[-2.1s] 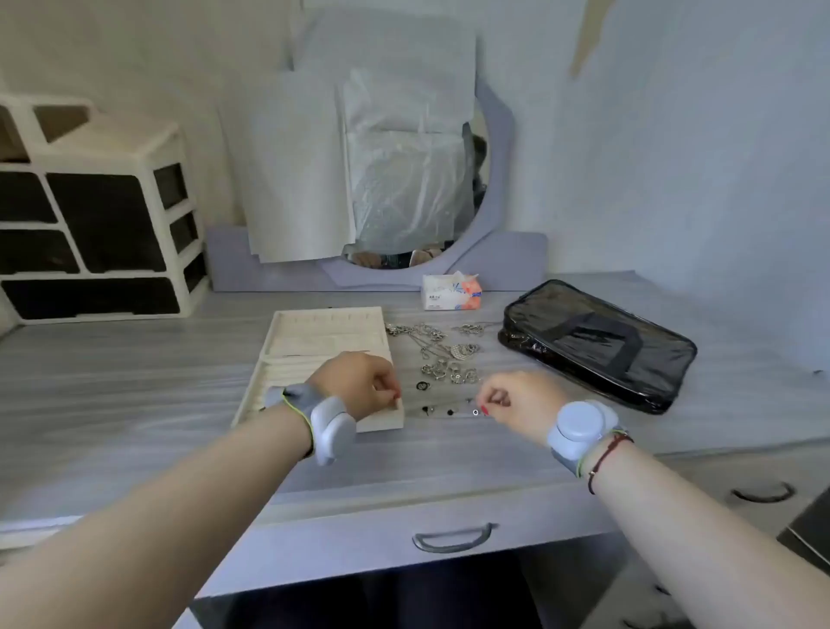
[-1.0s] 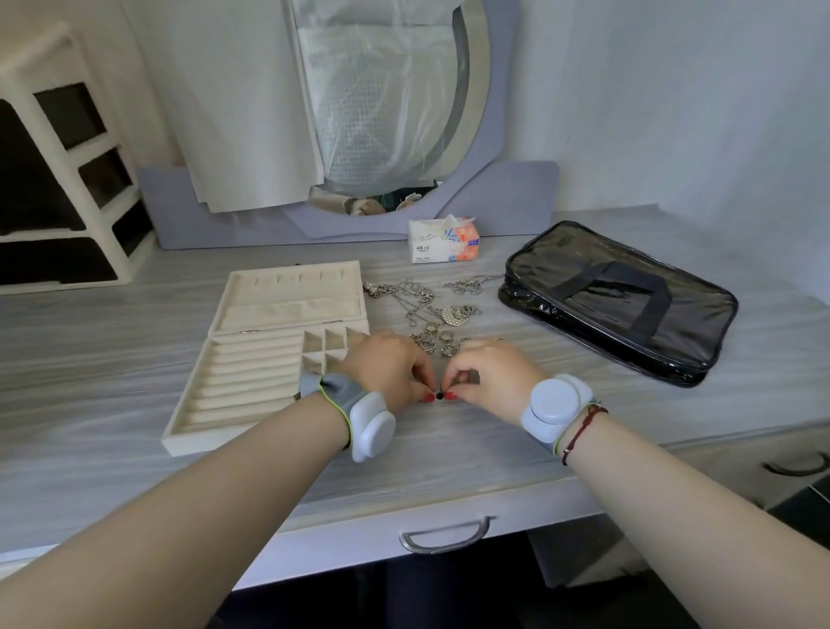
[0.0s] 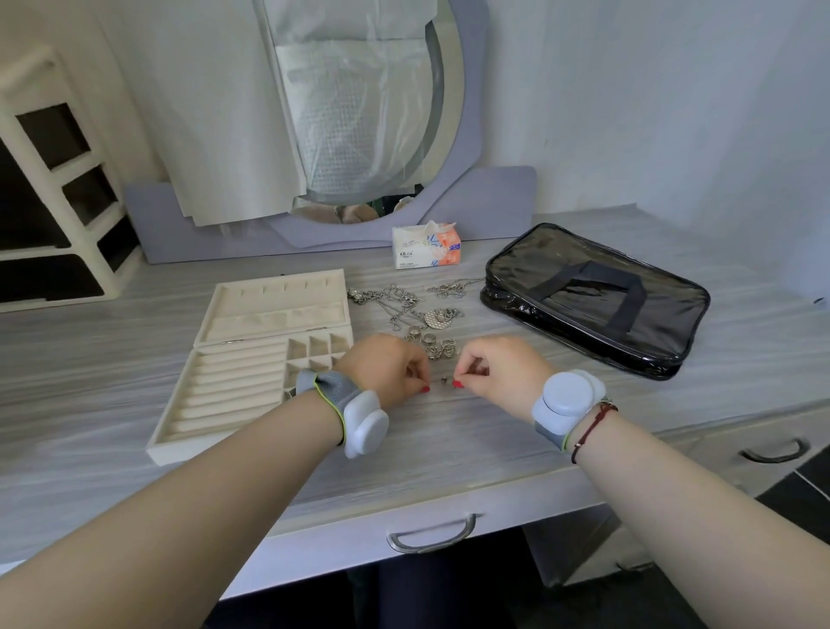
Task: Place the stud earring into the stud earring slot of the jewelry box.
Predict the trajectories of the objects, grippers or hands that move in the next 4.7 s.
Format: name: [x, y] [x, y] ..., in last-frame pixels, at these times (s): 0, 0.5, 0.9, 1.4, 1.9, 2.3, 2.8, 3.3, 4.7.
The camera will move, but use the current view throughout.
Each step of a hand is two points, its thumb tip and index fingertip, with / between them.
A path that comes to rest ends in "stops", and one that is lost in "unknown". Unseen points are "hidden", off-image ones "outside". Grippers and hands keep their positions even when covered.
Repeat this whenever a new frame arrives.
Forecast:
silver round stud earring: hidden [397, 383] [292, 384] [248, 417] [254, 422] stops
left hand: [426, 381]/[429, 379] [317, 358]/[321, 358] [228, 387]/[224, 388] [216, 418]/[212, 409] [210, 414]/[223, 417] [219, 419]/[223, 415] [240, 422]/[244, 420] [244, 421]/[249, 416] [250, 420]/[238, 408]
right hand: [458, 379]/[459, 380] [400, 382]/[396, 379] [301, 381]/[286, 387] [256, 417]/[249, 419] [256, 417]/[254, 415] [258, 418]/[256, 408] [264, 411]/[260, 412] stops

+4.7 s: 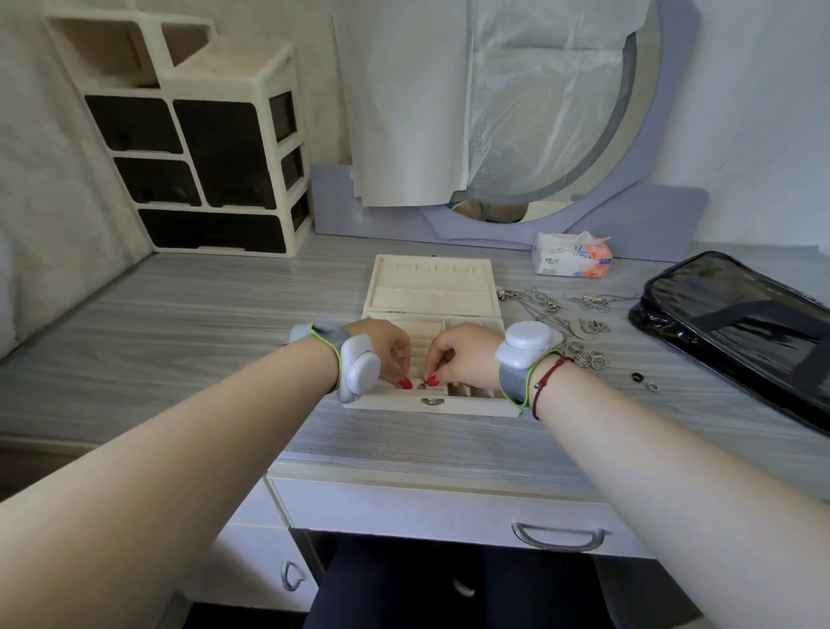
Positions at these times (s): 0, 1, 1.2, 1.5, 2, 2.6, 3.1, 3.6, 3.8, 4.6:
silver round stud earring: hidden hidden hidden hidden [552, 394] [562, 395] [571, 396] [562, 392] [554, 394] [553, 395]
left hand: [414, 383]/[406, 370] [373, 385]/[405, 384] [374, 389]/[405, 388] [386, 368]/[407, 369] [518, 369]/[522, 359] [532, 373]/[530, 369] [545, 383]/[552, 379] [541, 391]/[545, 388] [537, 390]/[542, 389] [523, 346]/[532, 343]
right hand: [429, 380]/[425, 376] [451, 388]/[416, 384] [453, 387]/[418, 385] [493, 365]/[458, 354] [589, 390]/[574, 383] [549, 391]/[545, 385] [580, 389]/[571, 388] [573, 398]/[562, 388] [565, 395]/[553, 381] [560, 391]/[552, 391]

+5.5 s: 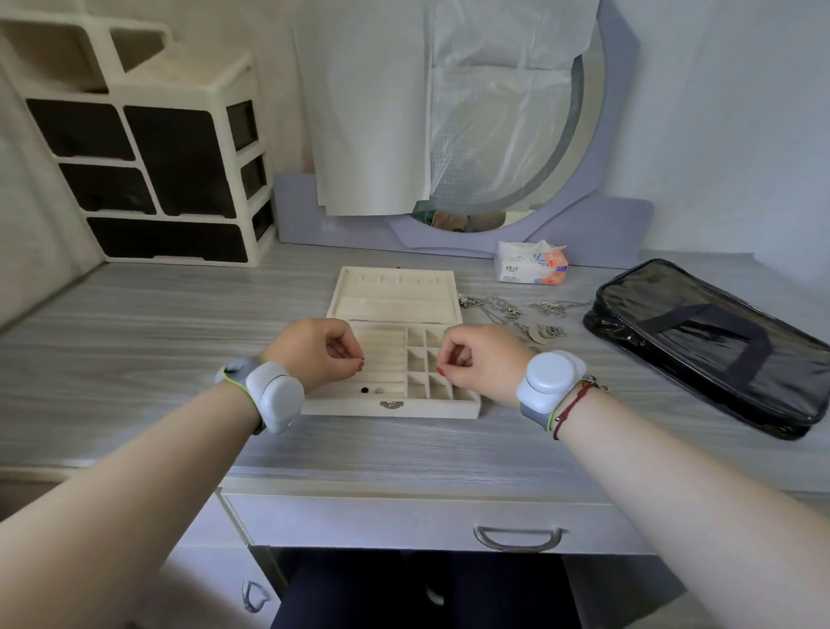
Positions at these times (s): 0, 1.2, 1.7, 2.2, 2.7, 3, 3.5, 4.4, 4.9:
silver round stud earring: [440, 371] [392, 372] [378, 380] stops
left hand: [358, 363]/[356, 361] [358, 381]/[359, 389] [338, 392]/[361, 382] [345, 401]/[364, 385] [336, 390]/[355, 372] [334, 392]/[354, 376] [337, 396]/[362, 383] [342, 399]/[369, 384] [348, 377]/[361, 370]
right hand: [442, 370]/[442, 368] [396, 372]/[390, 370] [389, 373]/[373, 377] [382, 376]/[375, 381] [380, 383]/[373, 385] [380, 382]/[376, 380] [373, 384]/[385, 366] [391, 371]/[389, 372] [424, 357]/[422, 358]

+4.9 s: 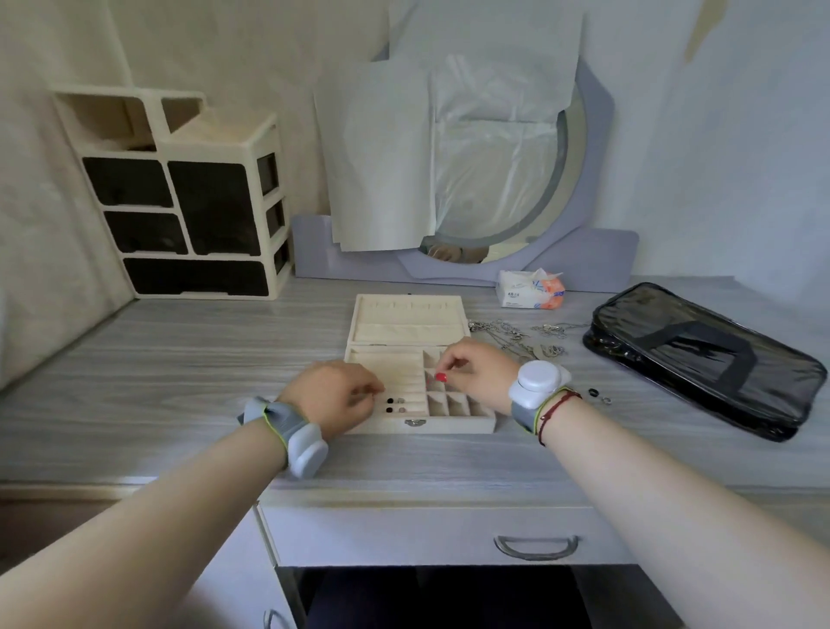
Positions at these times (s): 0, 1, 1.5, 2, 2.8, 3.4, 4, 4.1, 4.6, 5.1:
tiny dark stud earring: hidden [558, 406] [558, 406] [560, 408] [556, 412] [492, 385] [421, 353] [400, 359] [383, 378] [389, 382]
tiny dark stud earring: hidden [565, 409] [565, 409] [567, 412] [588, 423] [587, 416] [482, 389] [460, 388] [400, 381] [397, 382]
left hand: [375, 393]/[384, 388] [535, 392]/[535, 391] [556, 399]/[561, 396] [558, 403]/[562, 403] [555, 408]/[555, 403] [539, 376]/[546, 374] [415, 358]/[423, 356] [395, 362]/[403, 357] [378, 381]/[385, 375] [385, 383]/[388, 379]
right hand: [441, 374]/[439, 375] [591, 421]/[575, 409] [573, 408]/[563, 402] [572, 411]/[569, 408] [587, 419]/[598, 416] [587, 416]/[597, 408] [484, 389]/[494, 380] [462, 387]/[469, 378] [404, 383]/[404, 380] [400, 381]/[398, 383]

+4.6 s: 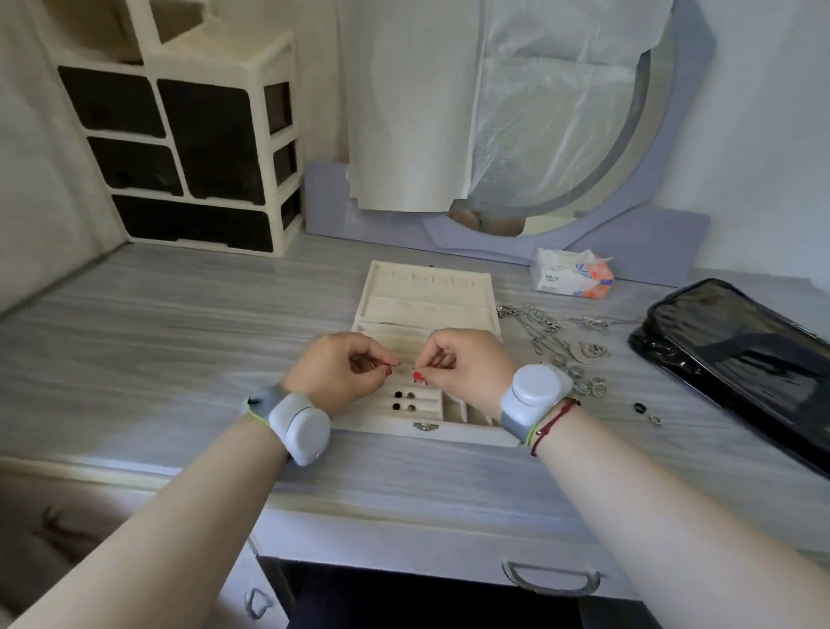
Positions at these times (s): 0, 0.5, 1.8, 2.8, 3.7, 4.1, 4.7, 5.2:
tiny dark stud earring: [394, 367] [401, 373] [402, 378] stops
left hand: [387, 371]/[397, 364] [396, 374]/[400, 369] [403, 373]/[404, 372] [406, 378]/[406, 372] [385, 351]/[408, 359] [485, 339]/[514, 353] [544, 386]/[547, 377] [538, 386]/[538, 389]
right hand: [418, 375]/[419, 374] [414, 373]/[412, 375] [430, 399]/[416, 381] [436, 398]/[417, 383] [519, 393]/[503, 364] [583, 409]/[563, 384] [580, 403]/[557, 385] [577, 403]/[559, 391]

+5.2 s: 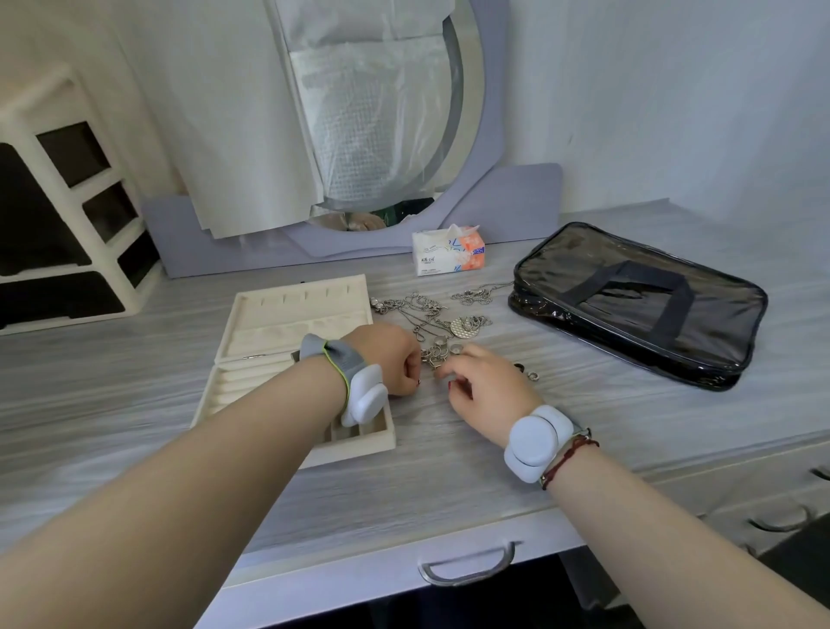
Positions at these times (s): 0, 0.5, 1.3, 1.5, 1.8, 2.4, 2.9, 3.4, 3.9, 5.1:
black round stud earring: [253, 438] [253, 438] [253, 438] [253, 438] [253, 438] [253, 438] [253, 438] [253, 438] [258, 435] [271, 432]
black hoop earring: [421, 377] [423, 375] [433, 372] [428, 362] [352, 372] [262, 420] [261, 420] [260, 414] [241, 402] [258, 404]
silver hoop earring: hidden hidden [440, 375] [435, 370] [403, 379] [301, 398] [301, 394] [301, 407] [288, 441] [290, 395]
left hand: [413, 378]/[414, 381] [416, 371]/[417, 371] [432, 369]/[435, 368] [425, 361]/[425, 356] [344, 375]/[339, 371] [236, 400]/[227, 396] [266, 422]/[270, 410] [255, 408]/[263, 409] [240, 401]/[238, 405] [252, 396]/[260, 397]
right hand: [453, 384]/[436, 376] [449, 386]/[436, 379] [441, 379]/[447, 377] [438, 374]/[442, 372] [407, 382]/[414, 380] [309, 398]/[314, 397] [306, 396]/[314, 398] [306, 406]/[311, 405] [297, 442]/[298, 437] [299, 383]/[294, 390]

